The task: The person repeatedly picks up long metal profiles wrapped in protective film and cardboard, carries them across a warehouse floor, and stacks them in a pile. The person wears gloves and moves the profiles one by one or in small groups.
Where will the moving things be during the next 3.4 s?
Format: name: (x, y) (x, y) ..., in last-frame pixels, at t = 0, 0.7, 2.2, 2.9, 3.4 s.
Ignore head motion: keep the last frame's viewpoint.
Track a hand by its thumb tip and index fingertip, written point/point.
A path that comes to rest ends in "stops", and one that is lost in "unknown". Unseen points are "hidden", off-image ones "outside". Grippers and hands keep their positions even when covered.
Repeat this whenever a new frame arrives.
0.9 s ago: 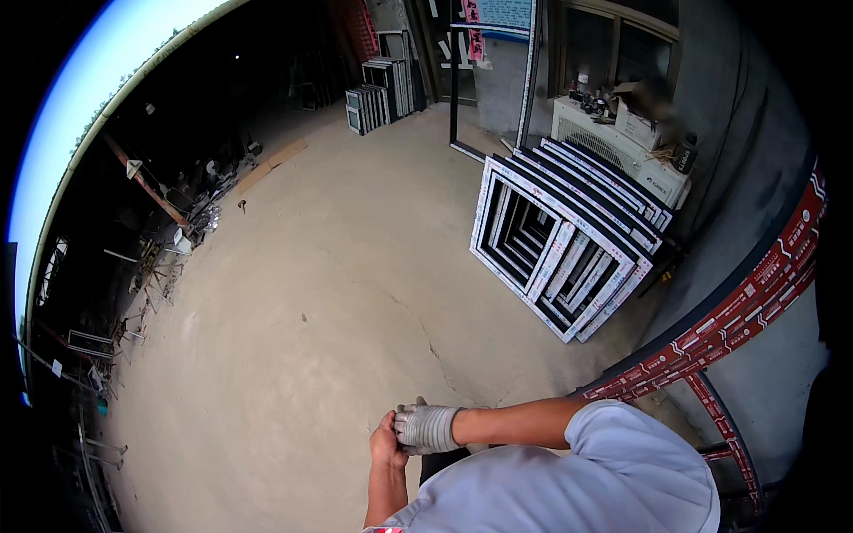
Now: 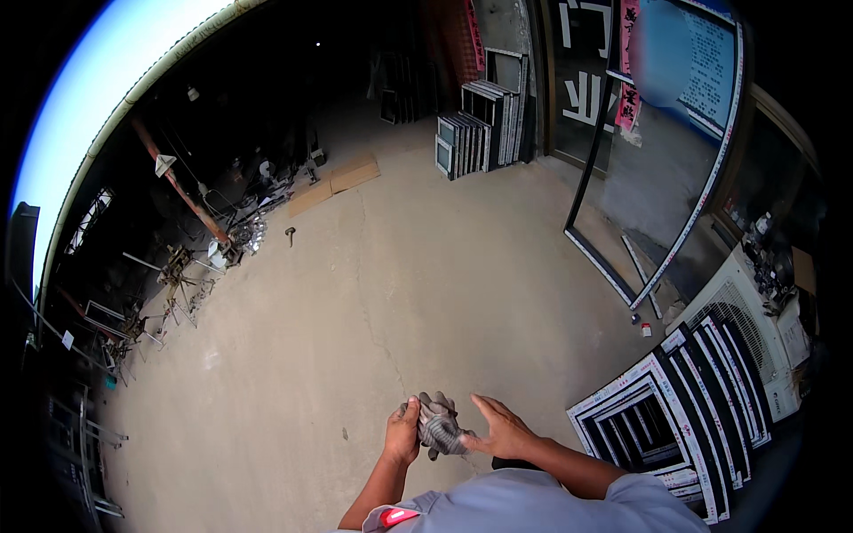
grey knit work gloves: (439, 425) (458, 248) (452, 106) (486, 92) (486, 92)
left hand: (412, 399)/(423, 405) (396, 241)/(405, 247) (366, 141)/(368, 145) (369, 143)/(371, 145) (355, 94)/(356, 96)
right hand: (466, 439)/(476, 401) (459, 232)/(460, 237) (446, 95)/(446, 94) (429, 119)/(429, 119) (397, 103)/(397, 105)

